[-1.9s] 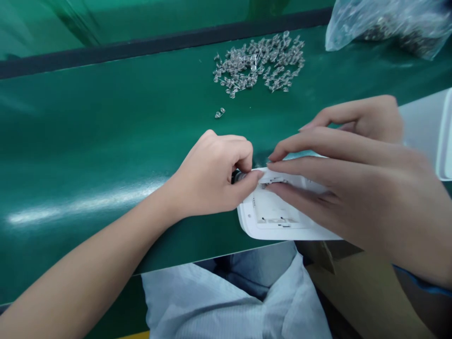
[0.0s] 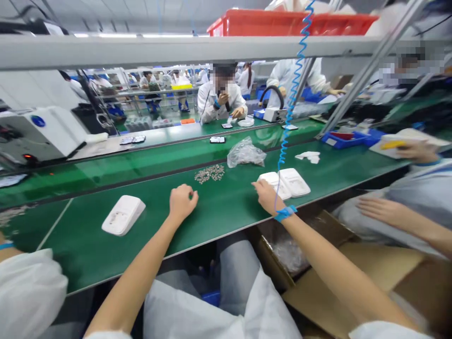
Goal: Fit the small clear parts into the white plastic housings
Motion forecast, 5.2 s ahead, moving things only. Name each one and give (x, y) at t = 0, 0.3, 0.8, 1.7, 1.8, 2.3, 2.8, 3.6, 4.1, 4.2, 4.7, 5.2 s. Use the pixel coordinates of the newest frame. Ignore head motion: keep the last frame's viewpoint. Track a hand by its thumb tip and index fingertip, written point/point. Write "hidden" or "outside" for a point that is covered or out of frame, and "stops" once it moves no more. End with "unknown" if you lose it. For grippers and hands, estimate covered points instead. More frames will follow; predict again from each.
white plastic housing: (274, 186) (259, 189) (234, 207) (236, 210) (236, 210) (236, 209) (237, 209) (235, 211) (239, 209) stops
left hand: (194, 192)/(190, 197) (219, 192)/(215, 197) (223, 201)/(215, 199) (222, 200)/(220, 197) (222, 200)/(221, 197) (223, 201)/(221, 202) (232, 201)/(223, 203) stops
right hand: (261, 191)/(251, 185) (257, 192)/(253, 189) (234, 194)/(232, 195) (232, 199)/(230, 201) (231, 199)/(230, 201) (232, 203)/(231, 204) (235, 205)/(232, 205) (234, 206)/(230, 208) (237, 198)/(235, 198) (236, 197)/(235, 198) (237, 202)/(234, 204) (237, 203)/(235, 206)

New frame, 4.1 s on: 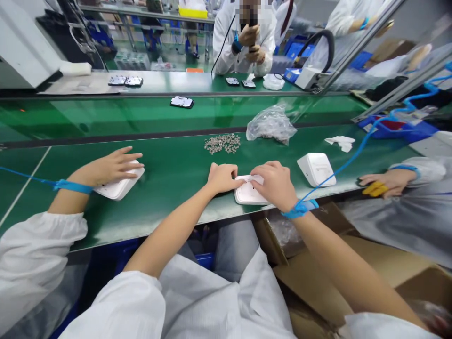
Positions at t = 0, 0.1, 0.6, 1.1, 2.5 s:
white plastic housing: (253, 190) (252, 190) (251, 190) (251, 190) (200, 193)
left hand: (244, 181)/(234, 180) (244, 181)/(234, 180) (243, 181)/(234, 181) (244, 181)/(235, 181) (185, 194)/(179, 191)
right hand: (253, 178)/(250, 177) (253, 177)/(250, 178) (253, 182)/(247, 183) (252, 184)/(248, 186) (214, 175)/(208, 164)

